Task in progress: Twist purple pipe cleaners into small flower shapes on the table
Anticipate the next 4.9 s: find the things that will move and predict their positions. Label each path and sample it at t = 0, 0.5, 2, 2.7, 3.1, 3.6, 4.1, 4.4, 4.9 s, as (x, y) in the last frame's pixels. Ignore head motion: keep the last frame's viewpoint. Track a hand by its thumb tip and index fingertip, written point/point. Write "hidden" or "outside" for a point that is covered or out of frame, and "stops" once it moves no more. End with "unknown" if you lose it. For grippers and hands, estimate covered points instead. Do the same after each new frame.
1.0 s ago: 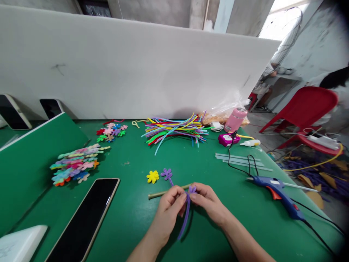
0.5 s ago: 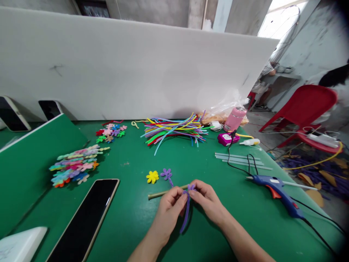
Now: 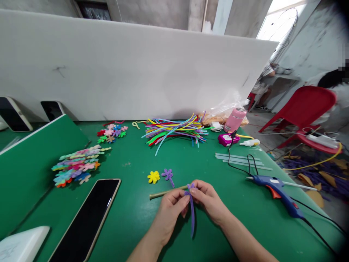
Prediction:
purple pipe cleaner flower with long tails: (190, 191) (185, 189) (182, 183) (184, 184) (186, 183) (183, 186) (182, 188) stops
left hand: (192, 195)/(189, 203) (188, 195)/(186, 201) (183, 188)/(186, 194) (186, 189)/(187, 194) (181, 185)/(188, 194) (184, 189)/(185, 194) (187, 189)/(188, 190) (184, 188)/(183, 197) (184, 188)/(183, 195)
right hand: (190, 190)/(192, 195) (183, 188)/(190, 194) (187, 185)/(186, 187) (185, 191)/(182, 188) (188, 191)/(183, 186) (185, 198)/(181, 185) (184, 199)/(180, 181) (185, 194)/(183, 175) (185, 189)/(188, 174)

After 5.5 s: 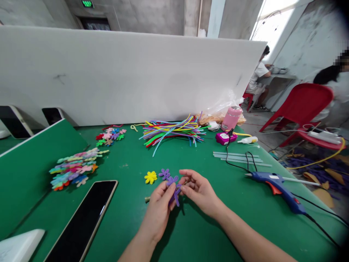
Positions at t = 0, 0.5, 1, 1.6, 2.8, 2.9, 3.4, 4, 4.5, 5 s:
left hand: (179, 183)/(180, 183) (180, 185)/(181, 183) (179, 187)/(181, 184) (180, 188)/(182, 188) (181, 187)/(180, 194) (180, 187)/(179, 193) (180, 188)/(182, 190) (182, 188)/(184, 190) (181, 188)/(181, 193) (181, 191)/(181, 201)
right hand: (181, 188)/(179, 175) (183, 191)/(178, 177) (182, 193)/(176, 181) (182, 192)/(177, 182) (183, 186)/(181, 174) (184, 186)/(182, 173) (183, 192)/(178, 179) (183, 193)/(177, 180) (183, 195)/(175, 185) (184, 194)/(178, 176)

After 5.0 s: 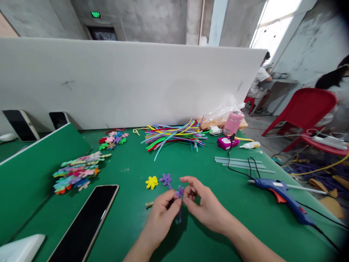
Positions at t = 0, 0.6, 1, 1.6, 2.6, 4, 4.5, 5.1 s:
left hand: (183, 198)/(183, 208) (182, 197)/(180, 206) (181, 197)/(179, 202) (185, 203)/(184, 215) (188, 202)/(185, 210) (181, 193)/(181, 195) (178, 192)/(179, 199) (185, 197)/(184, 204)
right hand: (185, 200)/(180, 182) (183, 200)/(179, 182) (184, 202)/(175, 189) (188, 206)/(178, 185) (183, 200)/(180, 181) (186, 192)/(183, 180) (179, 206)/(176, 183) (188, 211)/(175, 187)

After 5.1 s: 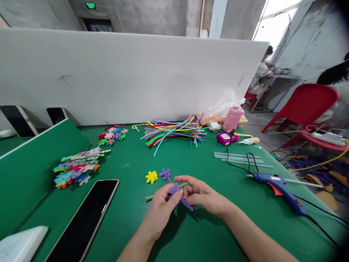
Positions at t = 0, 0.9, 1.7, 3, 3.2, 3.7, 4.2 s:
left hand: (184, 190)/(183, 197) (185, 192)/(180, 204) (182, 187)/(185, 200) (181, 189)/(179, 196) (179, 187)/(179, 193) (180, 188)/(181, 190) (187, 196)/(186, 207)
right hand: (186, 203)/(174, 181) (184, 204)/(176, 181) (186, 196)/(180, 174) (183, 196)/(177, 180) (182, 197)/(177, 178) (183, 196)/(176, 177) (187, 198)/(176, 182)

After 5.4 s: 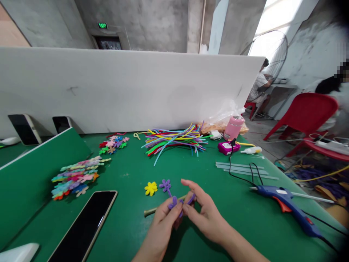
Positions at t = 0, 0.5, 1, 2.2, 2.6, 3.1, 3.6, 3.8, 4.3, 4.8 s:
purple pipe cleaner flower with long tails: (176, 205) (179, 209) (168, 200) (177, 203) (173, 201) (172, 201) (175, 201) (176, 201) (175, 203) (174, 205)
left hand: (184, 202)/(185, 202) (187, 209)/(190, 219) (173, 196)/(170, 210) (184, 203)/(185, 213) (179, 199)/(176, 210) (180, 198)/(181, 200) (182, 200)/(180, 212) (181, 199)/(181, 211) (181, 200)/(182, 209) (184, 202)/(182, 216)
right hand: (185, 207)/(181, 182) (185, 206)/(180, 183) (186, 204)/(183, 181) (185, 203)/(182, 183) (188, 198)/(183, 182) (182, 210)/(177, 193) (185, 204)/(182, 184) (185, 202)/(182, 183) (183, 205)/(182, 183) (183, 206)/(180, 185)

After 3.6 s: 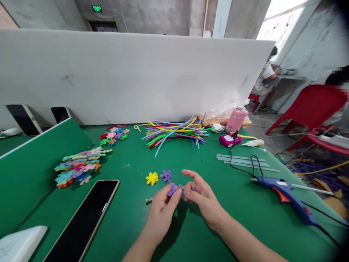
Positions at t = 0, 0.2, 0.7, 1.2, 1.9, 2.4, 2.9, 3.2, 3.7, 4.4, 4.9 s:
left hand: (181, 189)/(180, 201) (181, 188)/(181, 199) (181, 189)/(182, 198) (184, 191)/(182, 204) (179, 187)/(176, 197) (180, 189)/(179, 198) (180, 189)/(177, 200) (176, 183)/(173, 197) (178, 185)/(174, 199) (182, 190)/(179, 204) (180, 189)/(182, 205)
right hand: (185, 193)/(182, 174) (184, 191)/(182, 174) (183, 194)/(182, 173) (183, 195)/(180, 176) (181, 198)/(176, 181) (185, 193)/(182, 172) (184, 192)/(182, 174) (190, 185)/(186, 169) (184, 197)/(182, 177) (187, 189)/(186, 173) (185, 192)/(185, 170)

